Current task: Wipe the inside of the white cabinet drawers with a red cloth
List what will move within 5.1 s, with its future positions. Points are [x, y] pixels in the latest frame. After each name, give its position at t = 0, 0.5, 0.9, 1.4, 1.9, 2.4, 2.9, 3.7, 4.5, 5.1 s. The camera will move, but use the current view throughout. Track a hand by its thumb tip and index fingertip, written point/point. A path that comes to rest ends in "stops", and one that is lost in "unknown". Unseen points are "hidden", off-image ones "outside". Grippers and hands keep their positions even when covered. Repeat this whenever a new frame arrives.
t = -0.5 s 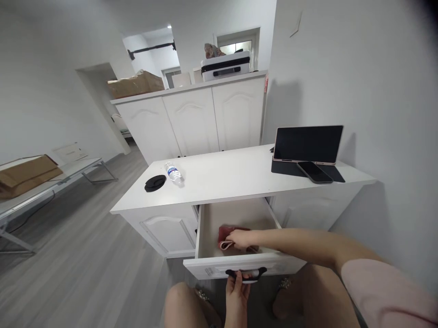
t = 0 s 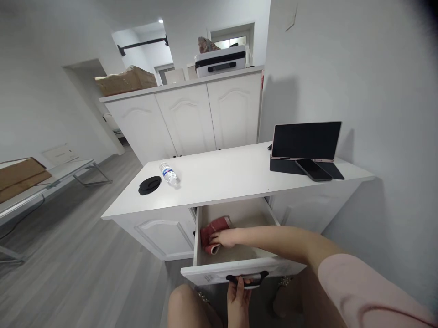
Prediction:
red cloth with cream trim: [213, 232] [213, 212] [227, 209] [243, 209] [237, 218] [230, 229] [221, 243] [211, 243] [278, 242] [273, 251]
white drawer with black handle: [244, 271] [241, 270] [242, 269] [244, 269] [244, 270] [243, 271] [242, 270] [246, 243] [238, 246] [241, 246]
left hand: [239, 277]/[241, 280] [239, 278]/[240, 281] [241, 279]/[241, 281] [242, 278]/[241, 281] [242, 278]/[242, 278] [242, 277]/[242, 276] [242, 275]/[243, 276] [224, 248]/[227, 251] [237, 253]/[237, 255] [237, 254]/[234, 258]
right hand: [222, 246]/[210, 248] [218, 222]/[209, 218] [233, 215]/[224, 209] [248, 221]/[240, 215] unknown

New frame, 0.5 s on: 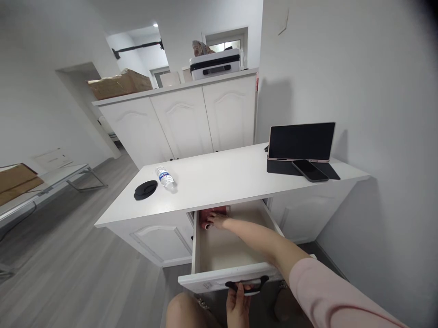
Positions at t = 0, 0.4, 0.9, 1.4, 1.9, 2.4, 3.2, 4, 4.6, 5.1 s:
red cloth with cream trim: [211, 216] [226, 212] [242, 212] [236, 221] [229, 233] [220, 248] [209, 249] [278, 245] [273, 255] [248, 259]
white drawer with black handle: [241, 276] [242, 275] [244, 275] [244, 275] [243, 277] [242, 275] [246, 248] [238, 251] [240, 250] [241, 250]
left hand: [239, 284]/[241, 287] [241, 285]/[241, 287] [242, 285]/[242, 288] [242, 284]/[242, 285] [242, 284]/[242, 282] [242, 282]/[243, 282] [224, 254]/[226, 256] [236, 258]/[236, 260] [236, 260]/[234, 263] [208, 290]/[205, 292]
right hand: [217, 226]/[208, 222] [232, 218]/[222, 212] [247, 224]/[239, 218] unknown

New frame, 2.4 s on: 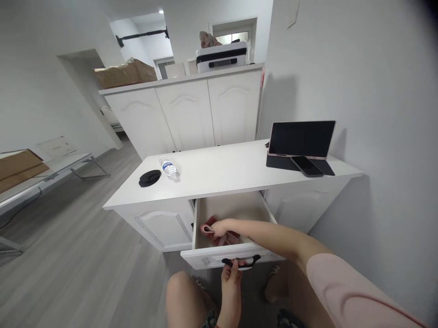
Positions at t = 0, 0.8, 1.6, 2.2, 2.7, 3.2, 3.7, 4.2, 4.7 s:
red cloth with cream trim: [218, 232] [208, 231] [271, 230] [266, 240] [243, 243] [216, 245] [249, 241] [254, 248] [259, 255]
white drawer with black handle: [237, 255] [241, 232] [234, 235] [236, 234] [237, 234] [237, 234] [231, 233] [235, 233] [232, 219]
left hand: [236, 260]/[237, 261] [221, 237]/[223, 239] [232, 240]/[232, 243] [232, 242]/[230, 245] [205, 267]/[203, 269] [211, 267]/[209, 269] [230, 247]/[228, 247] [233, 238]/[230, 240] [231, 223]/[228, 226]
right hand: [213, 239]/[214, 236] [204, 244]/[192, 232] [274, 247]/[258, 233] [259, 245]/[263, 235] unknown

